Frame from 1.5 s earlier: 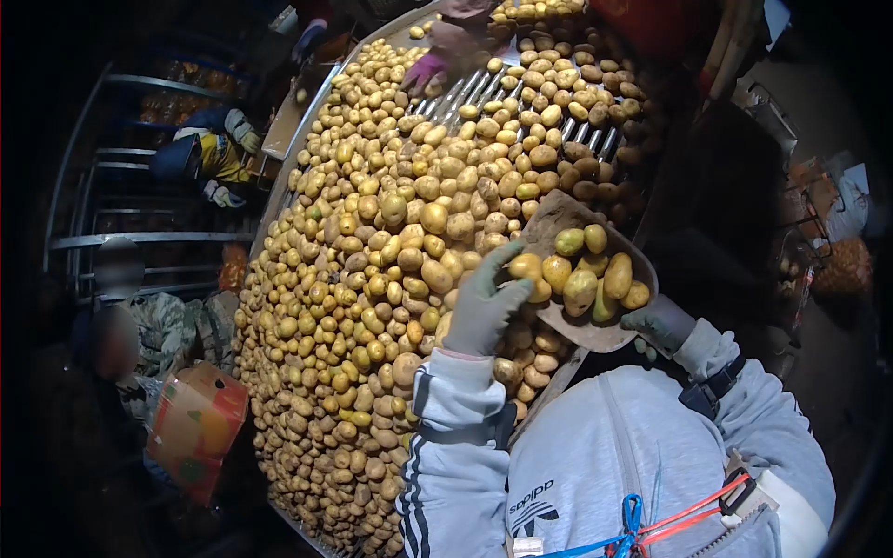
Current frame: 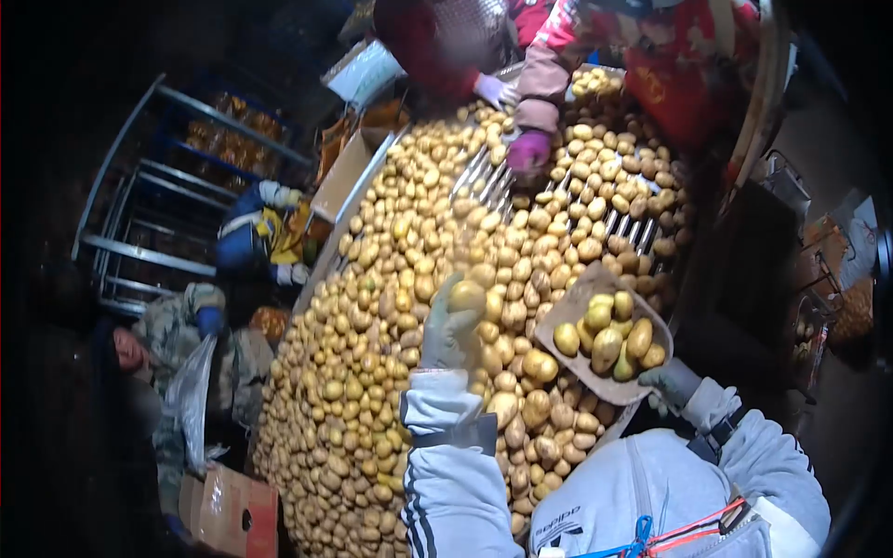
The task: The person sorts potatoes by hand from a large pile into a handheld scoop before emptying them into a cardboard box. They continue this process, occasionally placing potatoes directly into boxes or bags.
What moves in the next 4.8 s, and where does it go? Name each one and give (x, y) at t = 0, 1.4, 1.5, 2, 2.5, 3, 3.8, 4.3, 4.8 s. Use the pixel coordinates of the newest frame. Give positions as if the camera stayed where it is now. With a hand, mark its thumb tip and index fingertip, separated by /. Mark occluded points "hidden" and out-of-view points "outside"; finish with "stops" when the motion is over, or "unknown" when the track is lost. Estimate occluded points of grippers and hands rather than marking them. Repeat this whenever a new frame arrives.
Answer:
dirty handheld scoop: (604, 335) (667, 337) (718, 341) (853, 341) (859, 269) (857, 306) (763, 335) (608, 365) (600, 345)
left hand: (475, 317)/(461, 281) (729, 322)/(734, 275) (705, 311)/(705, 265) (690, 329)/(690, 282) (690, 325)/(686, 280) (684, 324)/(688, 277) (644, 362)/(635, 324) (482, 406)/(452, 392) (510, 402)/(493, 384)
right hand: (642, 378)/(643, 389) (686, 390)/(671, 382) (729, 390)/(721, 406) (848, 354)/(840, 368) (846, 281)/(844, 286) (844, 322)/(841, 327) (793, 390)/(784, 404) (664, 401)/(661, 410) (640, 394)/(637, 394)

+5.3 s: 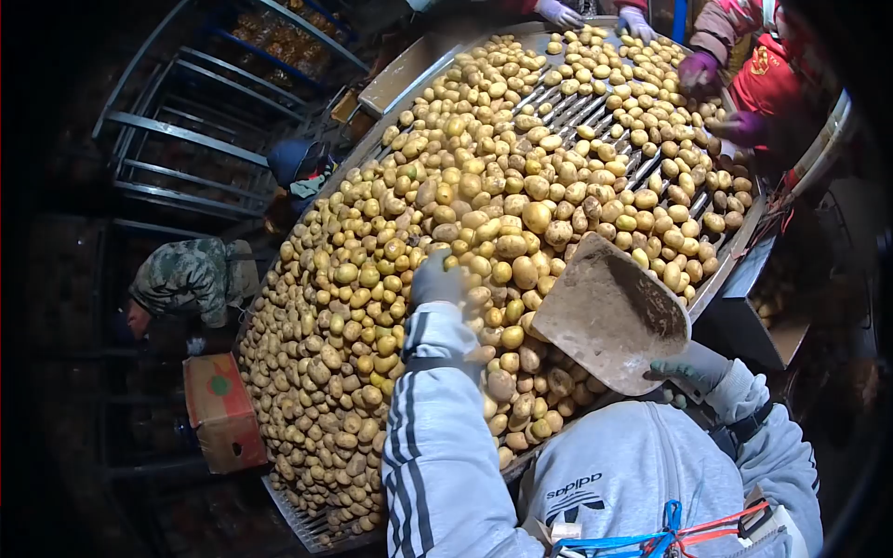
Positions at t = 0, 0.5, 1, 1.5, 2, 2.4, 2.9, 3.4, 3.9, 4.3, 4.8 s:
dirty handheld scoop: (613, 314) (609, 306) (610, 303) (617, 306) (623, 308) (630, 312) (635, 310) (611, 296) (595, 278) stops
small oval yellow potato: (451, 261) (633, 346) (616, 312) (617, 325) (641, 351) (641, 353) (648, 360) (626, 346) (616, 328) (614, 324) (615, 318)
small oval yellow potato: hidden hidden (489, 247) (570, 302) (634, 333) (638, 334) (645, 341) (622, 327) (613, 309) (611, 306) (612, 301)
round greenish potato: hidden hidden hidden hidden hidden hidden (519, 293) (637, 290) (616, 284) (629, 292) (626, 286)
tiny yellow potato: hidden hidden hidden hidden hidden hidden hidden (620, 299) (597, 302) (599, 298) (600, 294)
rough brown potato: hidden hidden hidden hidden hidden hidden hidden hidden (590, 279) (612, 273) (607, 269)
left hand: (458, 265)/(443, 251) (491, 263)/(480, 241) (491, 260)/(486, 240) (507, 264)/(503, 246) (541, 311)/(515, 275) (541, 306)/(519, 281) (534, 299)/(520, 279) (457, 236)/(437, 223) (466, 210)/(458, 202) (432, 187)/(425, 181) (410, 168)/(399, 163)
right hand: (655, 367)/(649, 370) (647, 353)/(639, 361) (651, 355)/(642, 363) (653, 357)/(649, 366) (659, 360)/(653, 368) (666, 366)/(662, 372) (672, 367)/(665, 364) (650, 354)/(638, 342) (637, 330)/(628, 319) (637, 325)/(632, 322) (633, 314)/(628, 314)

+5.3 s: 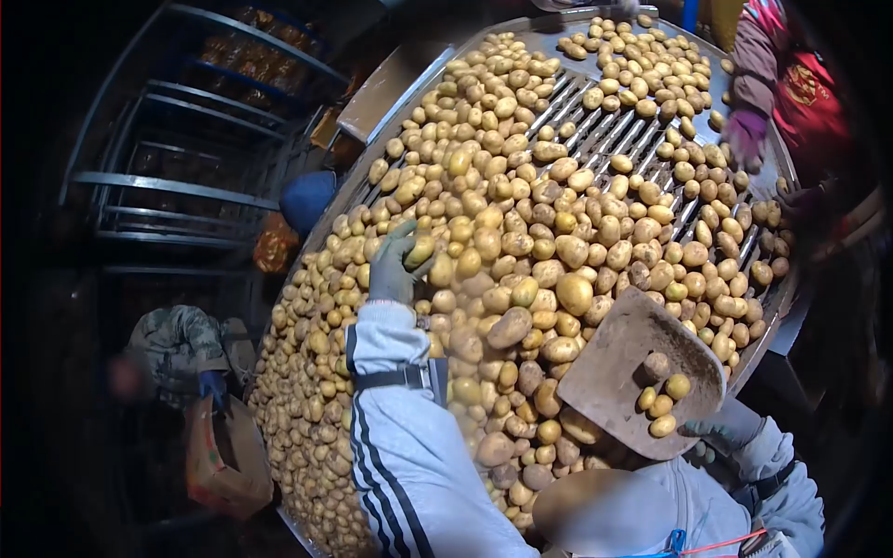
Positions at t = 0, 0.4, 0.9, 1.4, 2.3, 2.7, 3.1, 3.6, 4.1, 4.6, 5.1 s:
dirty handheld scoop: (642, 374) (652, 382) (714, 406) (812, 437) (795, 513) (769, 450) (667, 437) (613, 434) (567, 445) (566, 435) (569, 444)
small oval yellow potato: (663, 425) (665, 435) (705, 457) (784, 467) hidden hidden hidden hidden hidden hidden hidden
small oval yellow potato: (660, 406) (664, 415) (712, 438) (795, 458) hidden hidden hidden hidden hidden hidden hidden
round greenish potato: (678, 386) (682, 396) (730, 424) (804, 463) hidden hidden hidden hidden hidden hidden hidden
tiny yellow potato: (646, 399) (651, 406) (705, 426) (806, 433) hidden hidden hidden hidden hidden hidden hidden
rough brown potato: (654, 365) (658, 373) (723, 394) (820, 434) hidden hidden hidden hidden hidden hidden hidden
oblong golden potato: (419, 252) (508, 375) (619, 436) (712, 433) (707, 433) (683, 417) (678, 456) (635, 443) (596, 458) (589, 449) (591, 459)
medium yellow potato: hidden hidden hidden hidden hidden hidden hidden (497, 400) (566, 466) (566, 458) (563, 466)
left hand: (404, 236)/(407, 222) (496, 347)/(515, 336) (620, 424)/(625, 393) (716, 435)/(726, 405) (712, 423)/(721, 412) (682, 433)/(689, 390) (509, 428)/(493, 404) (512, 413)/(498, 379) (370, 405)/(358, 396) (362, 366)/(355, 345) (475, 442)/(470, 408)
right hand: (690, 427)/(681, 417) (688, 439)/(686, 443) (726, 465)/(715, 475) (787, 483)/(773, 488) (775, 526)/(764, 530) (769, 506)/(764, 495) (704, 487)/(698, 480) (663, 486)/(653, 455) (622, 494)/(613, 466) (617, 487)/(614, 462) (615, 491)/(610, 469)

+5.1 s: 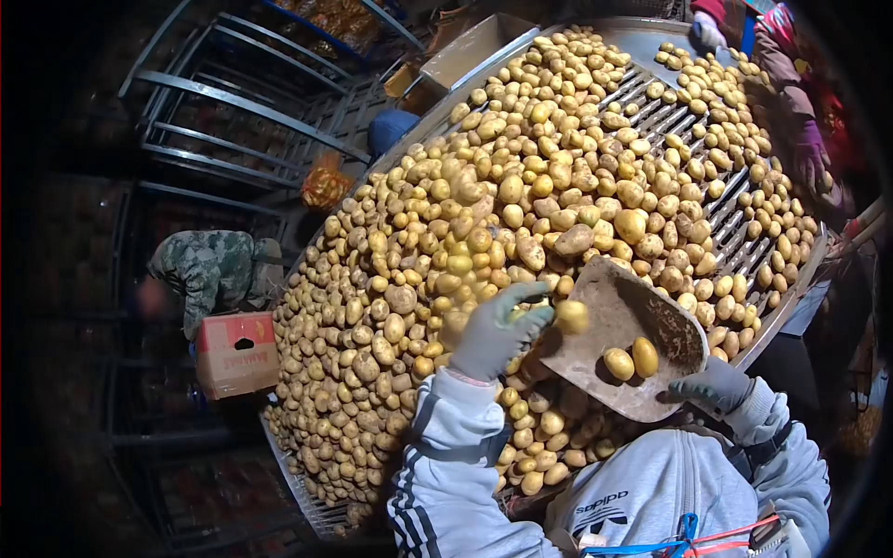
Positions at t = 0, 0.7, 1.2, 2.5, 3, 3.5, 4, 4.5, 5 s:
dirty handheld scoop: (625, 339) (627, 337) (625, 338) (623, 336) (621, 337) (620, 336) (637, 344) (646, 364) (635, 383)
oblong golden potato: (645, 357) (667, 364) (667, 365) (663, 368) (660, 369) (658, 367) (660, 380) (682, 393) (675, 406)
medium yellow potato: (618, 363) (636, 354) (635, 355) (637, 360) (635, 363) (634, 362) (637, 370) (658, 387) (649, 402)
pale green spotted potato: (571, 317) (662, 336) (661, 337) (660, 338) (658, 338) (658, 337) (660, 348) (682, 364) (670, 378)
left hand: (547, 311)/(542, 286) (527, 280)/(517, 267) (490, 245)/(479, 223) (424, 236)/(433, 228) (379, 241)/(366, 234) (392, 238)/(391, 215) (600, 348)/(588, 306) (450, 372)/(441, 356) (466, 403)/(447, 384)
right hand: (668, 390)/(659, 374) (673, 392)/(667, 389) (672, 391)/(662, 378) (668, 384)/(658, 367) (665, 385)/(655, 369) (662, 384)/(653, 368) (667, 396)/(655, 375) (685, 418)/(676, 399) (682, 429)/(674, 416)

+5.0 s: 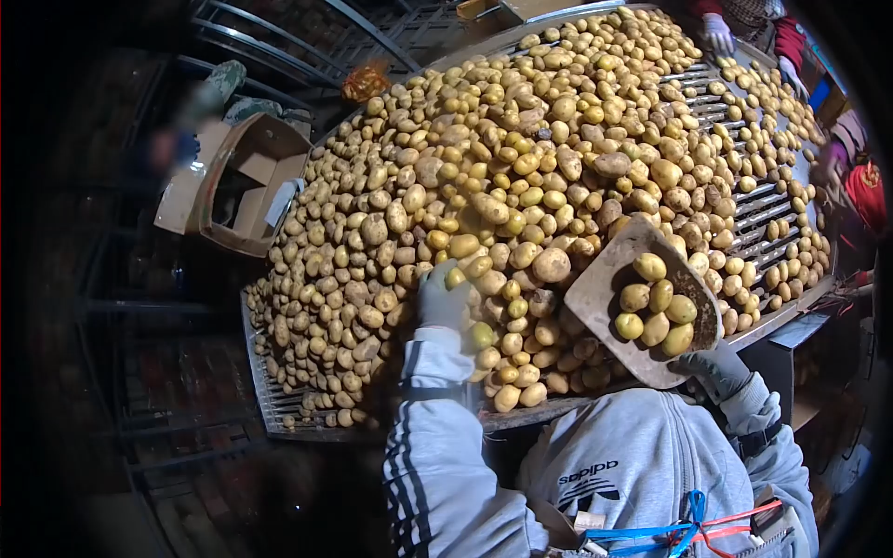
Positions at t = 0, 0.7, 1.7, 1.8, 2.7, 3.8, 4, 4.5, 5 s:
dirty handheld scoop: (645, 303) (625, 321) (670, 291) (671, 290) (676, 293) (678, 286) stops
oblong golden potato: (678, 339) (661, 352) (697, 332) (697, 332) (698, 334) (703, 328) stops
medium yellow potato: (654, 328) (635, 346) (676, 318) (677, 317) (679, 321) (684, 316) stops
pale green spotted potato: (679, 308) (659, 324) (703, 304) (703, 303) (708, 309) (710, 302) stops
green-tinged potato: (480, 335) (485, 335) (629, 290) (628, 290) (629, 289) (630, 290) (629, 291) stops
left hand: (469, 285)/(454, 263) (494, 336)/(456, 304) (526, 234)/(505, 206) (527, 230)/(509, 197) (610, 249)/(602, 215) (523, 199)/(514, 187) (522, 208)/(516, 192) (562, 161)/(531, 135) (554, 132)/(538, 112)
right hand: (682, 364)/(674, 352) (664, 380)/(656, 369) (699, 354)/(692, 350) (700, 354)/(692, 349) (699, 359)/(691, 352) (705, 351)/(694, 337) (704, 353)/(694, 341) (702, 348)/(695, 346) (705, 340)/(697, 338)

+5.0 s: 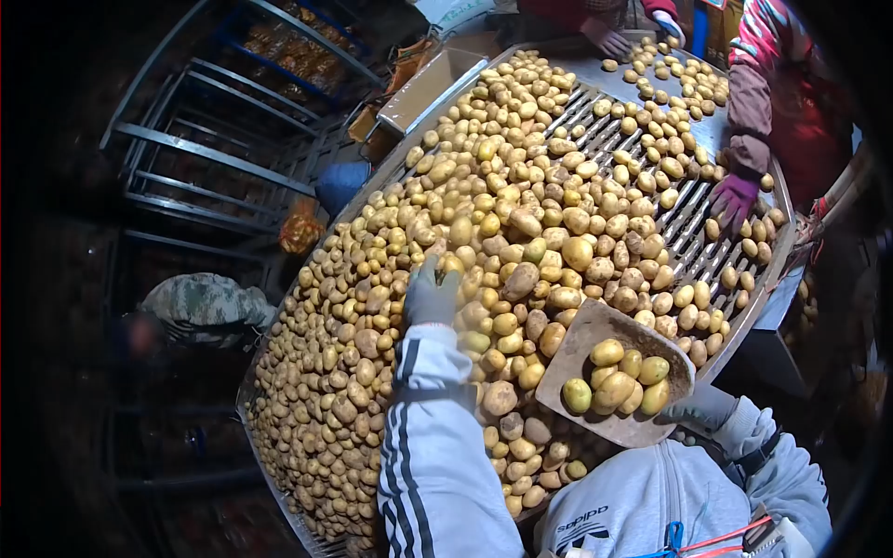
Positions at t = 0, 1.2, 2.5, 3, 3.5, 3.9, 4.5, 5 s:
dirty handheld scoop: (615, 372) (646, 382) hidden hidden (851, 396) (783, 363) (749, 324) (781, 282)
oblong golden potato: (654, 396) (674, 412) hidden hidden hidden hidden hidden hidden
medium yellow potato: (629, 396) (652, 407) hidden hidden hidden hidden hidden hidden
pale green spotted potato: (652, 370) (678, 384) hidden hidden hidden hidden hidden hidden
green-tinged potato: (576, 396) (601, 399) hidden hidden hidden hidden hidden hidden
large yellow potato: (614, 389) (638, 392) hidden hidden hidden hidden hidden hidden
left hand: (453, 273)/(434, 257) (545, 367)/(543, 340) (739, 325)/(737, 302) (732, 324)/(734, 299) (728, 335)/(731, 305) (616, 378)/(587, 335) (653, 299)/(621, 266) (708, 269)/(697, 229)
right hand: (660, 413)/(656, 409) (681, 432)/(675, 431) unknown

